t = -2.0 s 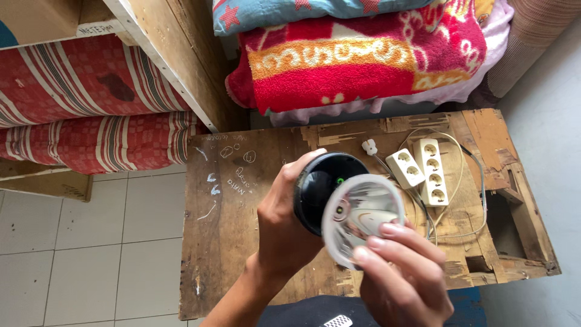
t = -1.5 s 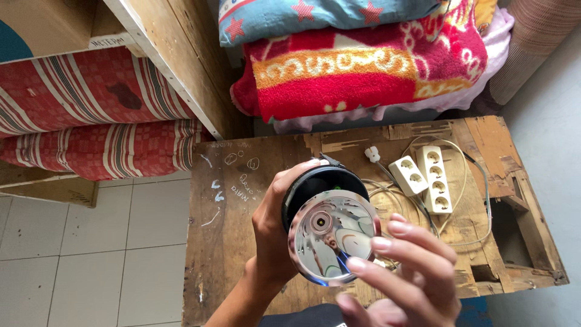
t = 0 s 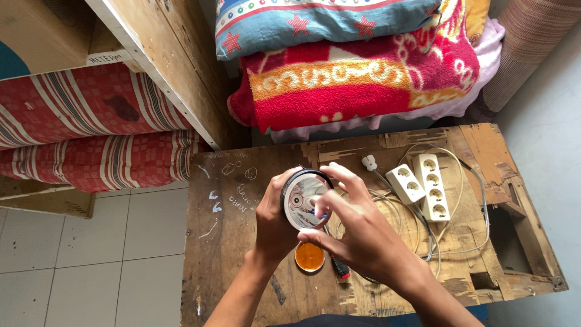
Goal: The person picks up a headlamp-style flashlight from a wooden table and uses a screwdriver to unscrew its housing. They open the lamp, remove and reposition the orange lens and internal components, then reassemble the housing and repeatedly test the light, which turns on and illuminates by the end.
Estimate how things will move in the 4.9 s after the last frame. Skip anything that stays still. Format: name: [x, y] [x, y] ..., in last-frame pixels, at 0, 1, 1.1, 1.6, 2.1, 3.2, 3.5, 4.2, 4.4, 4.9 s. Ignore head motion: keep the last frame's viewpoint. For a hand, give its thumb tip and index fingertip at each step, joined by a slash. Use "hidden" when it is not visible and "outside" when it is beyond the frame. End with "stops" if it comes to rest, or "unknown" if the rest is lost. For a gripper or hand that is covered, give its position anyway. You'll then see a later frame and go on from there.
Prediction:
silver reflector cone: [308, 202] [308, 205] [314, 207] [307, 202] [328, 216] [330, 203] [326, 200] [324, 217] [323, 216] [329, 216]
left hand: [325, 206]/[297, 170] [316, 204]/[293, 172] [315, 204]/[293, 172] [313, 200]/[289, 170] [311, 204]/[297, 173] [300, 199]/[318, 169] [297, 194]/[314, 168] [294, 199]/[309, 179] [297, 202]/[307, 181] [305, 203]/[311, 175]
right hand: [301, 240]/[315, 209] [311, 235]/[309, 210] [312, 233]/[318, 208] [304, 238]/[308, 222] [317, 247]/[337, 219] [324, 234]/[322, 198] [332, 213]/[325, 182] [350, 201]/[329, 184] [345, 200]/[323, 185] [315, 237]/[324, 174]

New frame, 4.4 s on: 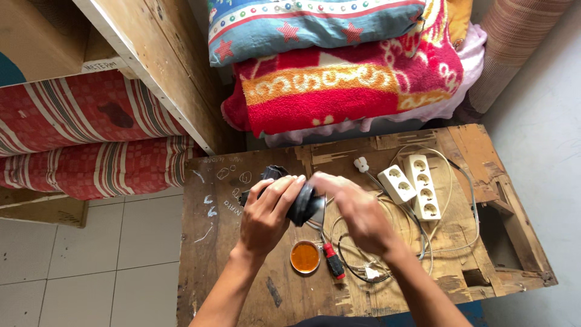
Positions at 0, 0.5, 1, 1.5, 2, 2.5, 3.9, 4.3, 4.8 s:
black headlamp body: [292, 200] [296, 198] [307, 206] [308, 211] [314, 215] [304, 200] [285, 197] [285, 187] [291, 205]
silver reflector cone: [317, 212] [322, 211] [339, 228] [345, 231] [365, 237] [340, 200] [306, 197] [311, 174] [273, 171]
left hand: [291, 199]/[300, 178] [298, 199]/[304, 171] [310, 211]/[320, 178] [320, 215]/[319, 183] [331, 219]/[335, 195] [307, 203]/[314, 165] [268, 201]/[278, 168] [296, 203]/[279, 176] [286, 190]/[302, 178]
right hand: [337, 194]/[316, 181] [308, 231]/[317, 171] [320, 254]/[335, 177] [332, 239]/[346, 187] [374, 237]/[374, 202] [320, 258]/[325, 198] [297, 232]/[302, 197] [296, 239]/[305, 203] [304, 228]/[313, 192]

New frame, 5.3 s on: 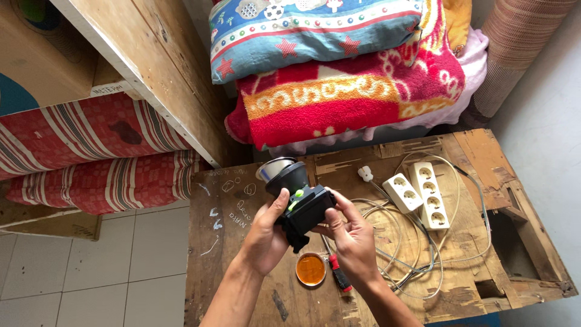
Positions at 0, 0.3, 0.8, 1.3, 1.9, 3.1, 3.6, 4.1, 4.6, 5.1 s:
black headlamp body: [300, 205] [302, 206] [297, 209] [296, 215] [292, 214] [296, 221] [298, 219] [301, 221] [301, 224] [304, 226]
silver reflector cone: [275, 169] [282, 170] [300, 188] [316, 196] [304, 212] [313, 213] [303, 215] [305, 227] stops
left hand: [283, 189]/[307, 192] [283, 194]/[305, 194] [313, 221]/[298, 192] [318, 229]/[299, 192] [312, 225]/[290, 188] [310, 236]/[299, 194] [290, 213]/[298, 192] [292, 222]/[302, 200] [295, 214]/[303, 200] [297, 221]/[301, 197]
right hand: [329, 210]/[324, 189] [330, 209]/[325, 190] [333, 217]/[337, 181] [329, 221]/[324, 212] [321, 242]/[308, 229] [307, 238]/[306, 227] [304, 239]/[303, 222] [324, 213]/[311, 202] [320, 216]/[311, 203] [321, 213]/[310, 207]

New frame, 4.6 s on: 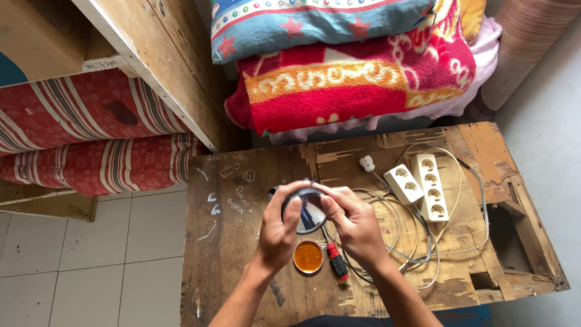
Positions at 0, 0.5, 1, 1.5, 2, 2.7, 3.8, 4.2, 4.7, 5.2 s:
black headlamp body: [303, 209] [306, 212] [303, 210] [287, 212] [284, 214] [296, 216] [297, 227] [299, 228] [299, 235] [297, 240]
silver reflector cone: [306, 213] [307, 214] [304, 212] [291, 206] [286, 210] [299, 209] hidden hidden hidden hidden
round orange lens cap: [308, 257] [308, 257] [308, 257] [308, 257] [303, 244] [304, 219] [304, 219] [307, 220] [309, 230] [308, 232]
left hand: [298, 199]/[307, 185] [299, 206]/[304, 183] [296, 202]/[305, 190] [277, 198]/[286, 187] [273, 203]/[284, 191] [291, 202]/[298, 192] [292, 217]/[303, 189] [311, 244]/[302, 190] [312, 245]/[307, 197] [313, 247]/[310, 200]
right hand: [323, 202]/[314, 188] [324, 200]/[313, 193] [321, 200]/[308, 191] [304, 268]/[306, 229] [303, 261]/[310, 230] [304, 237]/[323, 186] [307, 239]/[310, 189] [309, 236]/[314, 188] [318, 246]/[306, 201] [317, 248]/[305, 205]

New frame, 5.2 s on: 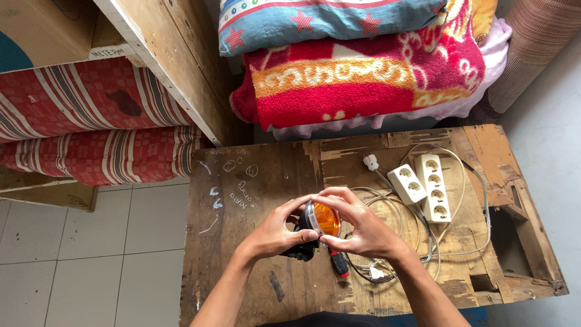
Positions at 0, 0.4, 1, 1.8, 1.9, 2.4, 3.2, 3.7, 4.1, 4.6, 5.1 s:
black headlamp body: [302, 233] [301, 237] [302, 234] [303, 227] [303, 227] [304, 228] [309, 226] [310, 230] [315, 239] [314, 228] [314, 219]
round orange lens cap: [323, 220] [324, 225] [323, 222] [322, 213] [322, 213] [322, 214] [321, 213] [322, 210] [327, 213] [323, 207] [322, 202]
left hand: [318, 240]/[315, 194] [317, 239]/[317, 201] [319, 238]/[316, 200] [320, 233]/[313, 190] [319, 236]/[314, 190] [319, 230]/[314, 192] [326, 243]/[319, 194] [327, 231]/[323, 201] [315, 234]/[327, 208] [329, 232]/[322, 198] [329, 229]/[315, 189]
right hand: [322, 241]/[311, 199] [325, 247]/[311, 208] [325, 246]/[315, 202] [320, 231]/[315, 193] [320, 231]/[314, 192] [320, 231]/[315, 195] [313, 218]/[314, 193] [317, 215]/[317, 193] [321, 226]/[318, 194] [315, 212]/[323, 192] [318, 199]/[332, 171]

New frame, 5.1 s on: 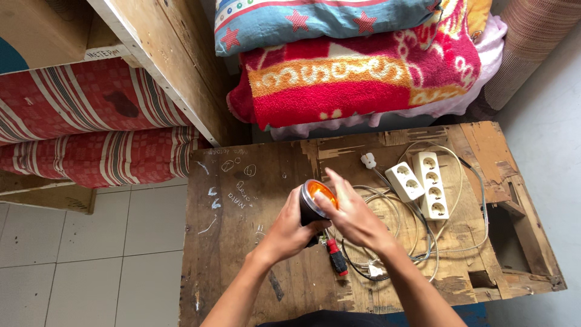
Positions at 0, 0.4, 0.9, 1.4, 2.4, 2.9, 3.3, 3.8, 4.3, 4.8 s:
black headlamp body: [312, 215] [316, 223] [312, 213] [312, 221] [310, 209] [317, 228] [313, 215] [313, 223] [316, 226] [307, 210]
round orange lens cap: [320, 197] [325, 198] [320, 194] [314, 196] [312, 191] [320, 210] [316, 195] [314, 203] [316, 207] [310, 191]
left hand: [327, 225]/[314, 185] [321, 225]/[323, 190] [327, 221]/[309, 181] [314, 224]/[317, 195] [325, 215]/[312, 180] [315, 246]/[329, 207] [329, 222]/[317, 187] [321, 236]/[321, 207] [319, 241]/[323, 209] [326, 216]/[310, 185]
right hand: [316, 195]/[330, 167] [325, 219]/[309, 180] [306, 205]/[317, 174] [332, 219]/[322, 159] [297, 221]/[321, 164] [329, 244]/[308, 170] [309, 225]/[319, 165] [337, 233]/[325, 157] [326, 240]/[310, 180] [303, 220]/[326, 166]

